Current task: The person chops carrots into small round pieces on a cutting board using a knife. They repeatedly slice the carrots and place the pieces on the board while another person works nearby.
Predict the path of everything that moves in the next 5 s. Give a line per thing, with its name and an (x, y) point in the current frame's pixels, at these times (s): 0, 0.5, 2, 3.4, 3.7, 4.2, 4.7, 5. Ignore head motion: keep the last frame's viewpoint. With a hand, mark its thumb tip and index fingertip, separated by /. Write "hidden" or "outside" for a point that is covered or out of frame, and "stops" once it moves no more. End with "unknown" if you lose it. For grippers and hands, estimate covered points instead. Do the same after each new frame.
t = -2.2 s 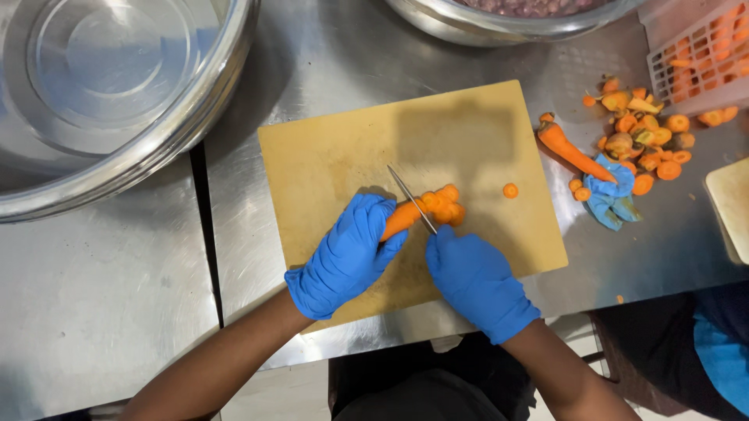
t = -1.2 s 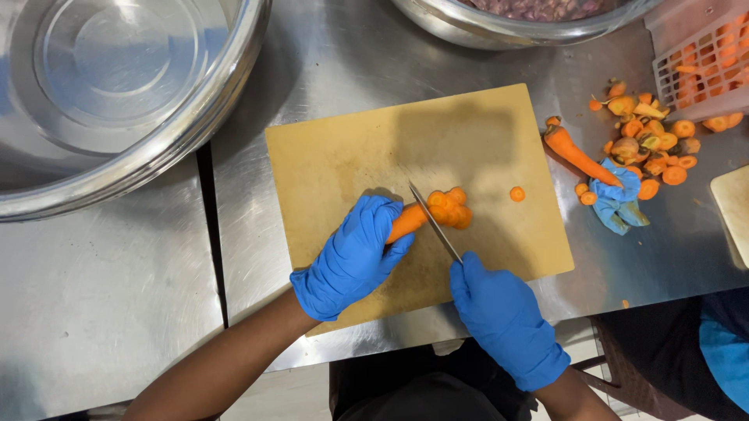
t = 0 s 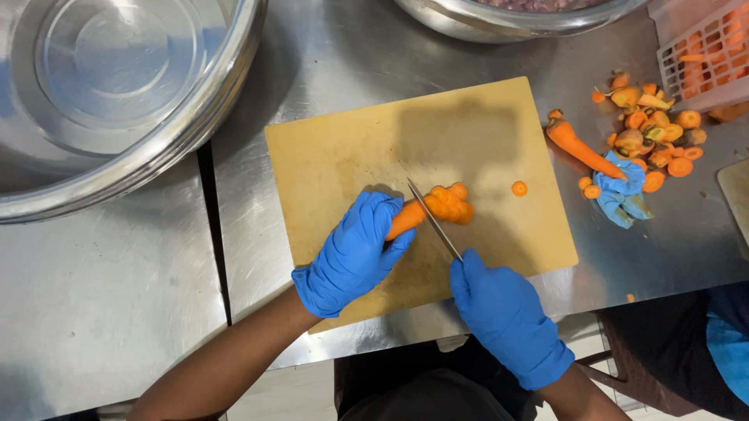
small kitchen knife: (439, 227) (439, 228) (427, 217) (434, 231) (427, 223) (435, 231) (432, 230) (427, 228)
right hand: (455, 271)/(468, 272) (455, 273)/(467, 271) (443, 257)/(458, 258) (451, 275)/(466, 278) (446, 264)/(460, 268) (454, 266)/(467, 269) (451, 272)/(466, 277) (446, 272)/(459, 274)

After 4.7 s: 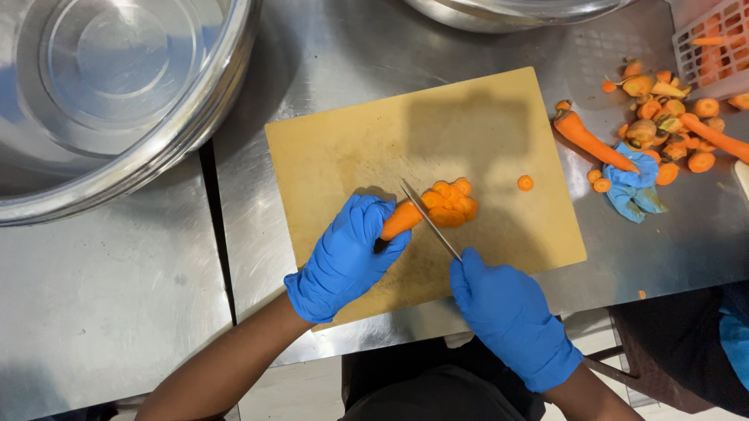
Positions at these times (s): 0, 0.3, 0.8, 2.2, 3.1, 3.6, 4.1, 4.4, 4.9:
small kitchen knife: (435, 227) (431, 224) (422, 220) (407, 204) (434, 231) (413, 208) (428, 227) (428, 228) (421, 218)
right hand: (455, 269)/(471, 273) (451, 269)/(465, 270) (447, 260)/(459, 260) (431, 246)/(443, 249) (452, 275)/(468, 275) (437, 250)/(449, 250) (449, 273)/(462, 269) (448, 273)/(463, 274) (439, 261)/(452, 262)

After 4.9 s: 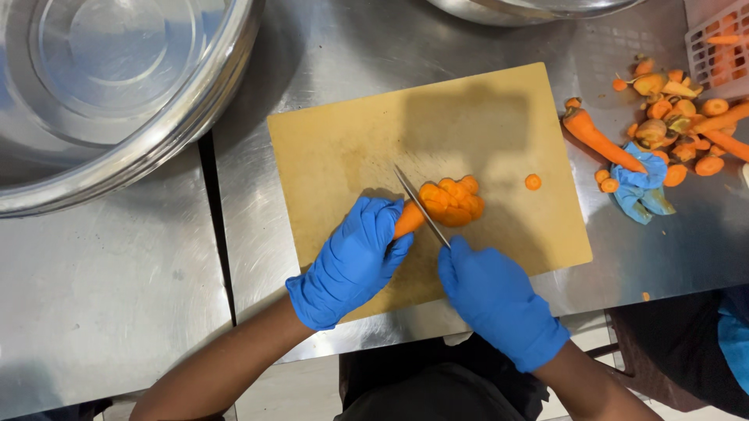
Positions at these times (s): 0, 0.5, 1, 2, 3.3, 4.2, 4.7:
small kitchen knife: (426, 214) (445, 230) (436, 230) (423, 222) (425, 217) (436, 234) (414, 210)
right hand: (445, 258)/(457, 259) (463, 270)/(477, 272) (456, 275)/(472, 276) (450, 264)/(459, 261) (444, 261)/(457, 260) (456, 278)/(471, 279) (437, 250)/(449, 252)

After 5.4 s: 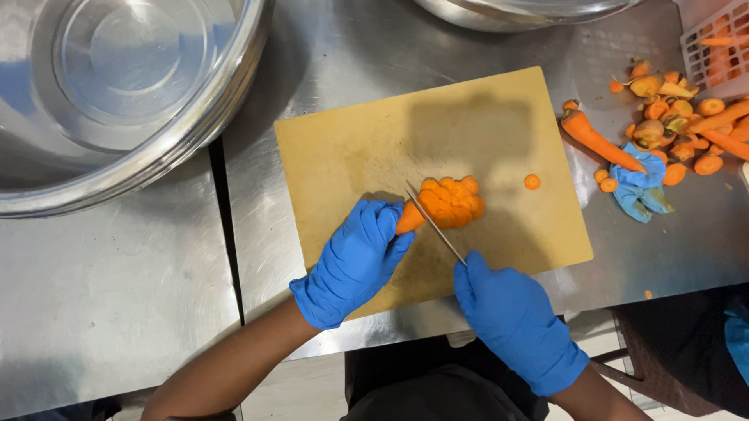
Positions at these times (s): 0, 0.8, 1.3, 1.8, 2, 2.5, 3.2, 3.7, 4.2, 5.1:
small kitchen knife: (440, 230) (425, 220) (438, 230) (434, 228) (431, 226) (411, 204) (436, 231) (417, 211) (430, 229) (435, 232)
right hand: (460, 276)/(475, 276) (445, 261)/(457, 262) (458, 272)/(470, 271) (452, 271)/(468, 273) (450, 269)/(465, 271) (436, 248)/(449, 248) (457, 276)/(472, 277) (437, 253)/(450, 255) (454, 275)/(463, 272) (457, 273)/(473, 277)

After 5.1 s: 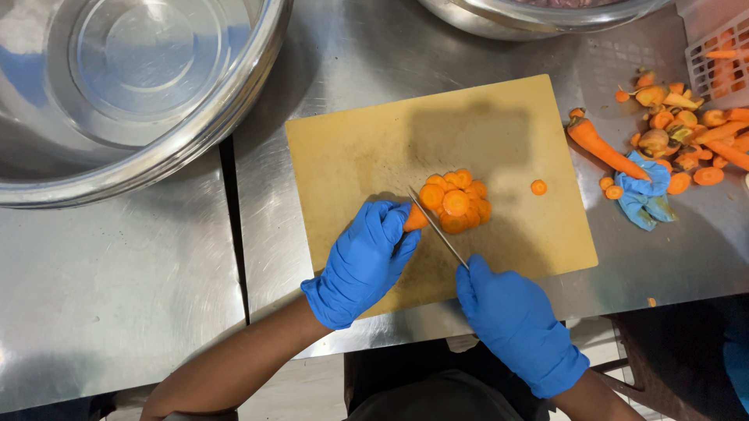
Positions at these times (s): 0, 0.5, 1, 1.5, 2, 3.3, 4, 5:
small kitchen knife: (442, 235) (417, 197) (443, 208) (458, 205) (489, 191) (437, 181) (430, 188) (431, 191)
orange carrot: (413, 219) (416, 221) (406, 212) (421, 191) (422, 169) (408, 168) stops
pile of round carrot slices: (456, 200) (456, 200) (455, 193) (463, 172) (458, 158) stops
left hand: (414, 234)/(410, 208) (416, 236)/(409, 211) (406, 233)/(400, 205) (420, 210)/(412, 180) (433, 167)/(411, 145) (418, 187)/(394, 162) (413, 185)/(392, 154) (412, 187)/(393, 152)
right hand: (463, 277)/(479, 280) (444, 244)/(453, 248) (456, 244)/(470, 247) (474, 244)/(481, 238) (506, 231)/(509, 227) (458, 223)/(472, 233) (457, 225)/(476, 235) (456, 229)/(476, 237)

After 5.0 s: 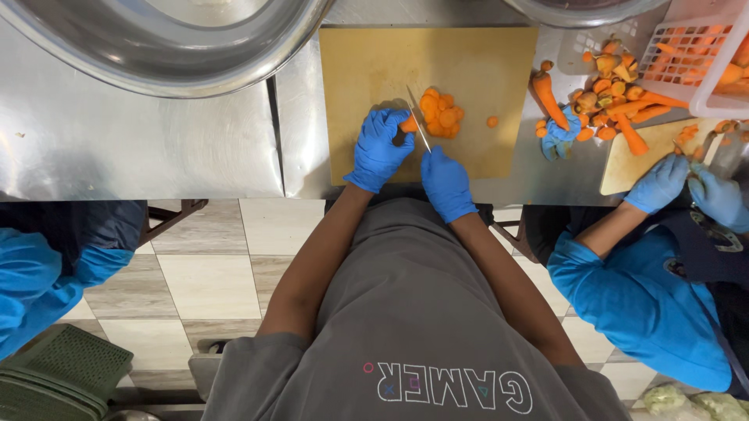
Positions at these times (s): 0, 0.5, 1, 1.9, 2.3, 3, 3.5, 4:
small kitchen knife: (420, 124) (410, 103) (427, 136) (415, 121) (414, 116) (422, 132) (417, 127) (411, 110)
right hand: (425, 154)/(434, 161) (417, 133)/(426, 138) (429, 163)/(437, 168) (422, 150)/(432, 155) (423, 147)/(430, 152) (429, 162)/(438, 167) (427, 156)/(435, 160) (422, 139)/(430, 142)

